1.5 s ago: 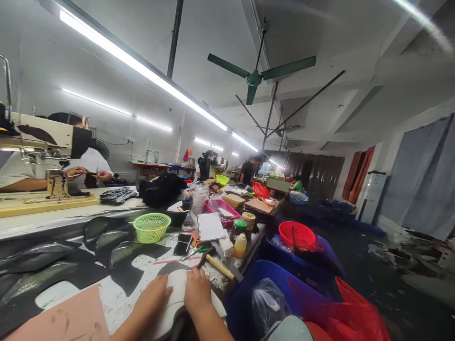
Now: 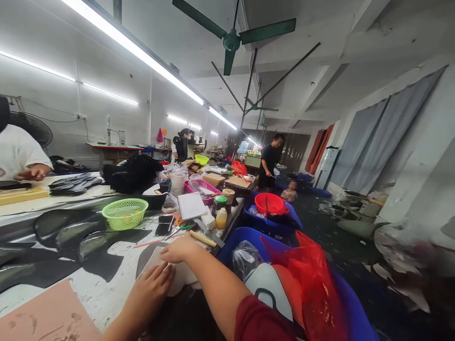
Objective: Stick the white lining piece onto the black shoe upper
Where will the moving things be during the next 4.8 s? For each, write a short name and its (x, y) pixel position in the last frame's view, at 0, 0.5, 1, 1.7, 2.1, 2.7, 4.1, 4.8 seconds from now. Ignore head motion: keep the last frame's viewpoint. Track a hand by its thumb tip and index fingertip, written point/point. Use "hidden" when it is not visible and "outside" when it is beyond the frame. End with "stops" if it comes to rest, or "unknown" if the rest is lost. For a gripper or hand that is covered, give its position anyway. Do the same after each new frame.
white lining piece: (168, 268) (150, 279) outside outside outside outside outside outside
right hand: (158, 261)/(163, 257) (136, 296)/(137, 273) outside outside outside outside outside outside

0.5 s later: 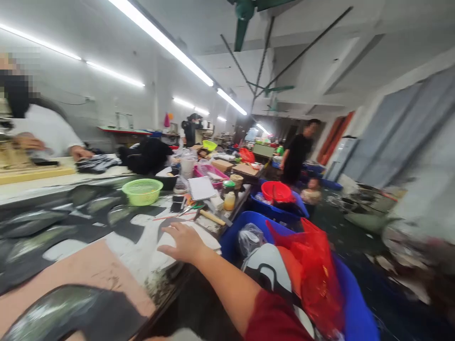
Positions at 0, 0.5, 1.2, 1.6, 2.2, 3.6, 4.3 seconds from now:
white lining piece: (171, 242) outside (66, 339) (66, 340) (68, 334) outside outside
black shoe upper: (75, 311) (75, 311) (75, 311) (75, 311) (75, 311) outside outside
right hand: (160, 252)/(159, 236) (79, 333)/(64, 336) (88, 311)/(72, 314) (89, 314)/(75, 315) (134, 315)/(127, 323) (56, 337)/(40, 333) outside

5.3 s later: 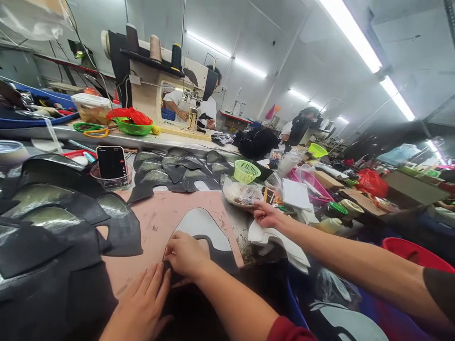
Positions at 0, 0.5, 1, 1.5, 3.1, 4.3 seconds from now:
white lining piece: (199, 224) (200, 226) (199, 228) (201, 228) (199, 227) (214, 245)
black shoe upper: (199, 241) (201, 241) (202, 243) (203, 244) (200, 243) (210, 259)
left hand: (159, 305)/(166, 274) (158, 307)/(169, 273) (169, 320)/(171, 275) (158, 319)/(170, 276) (182, 289)/(172, 272) (220, 271)/(214, 225)
right hand: (166, 257)/(164, 259) (170, 255)/(170, 258) (173, 259)/(170, 264) (172, 251)/(172, 253) (204, 202)/(205, 203) (245, 290)/(244, 294)

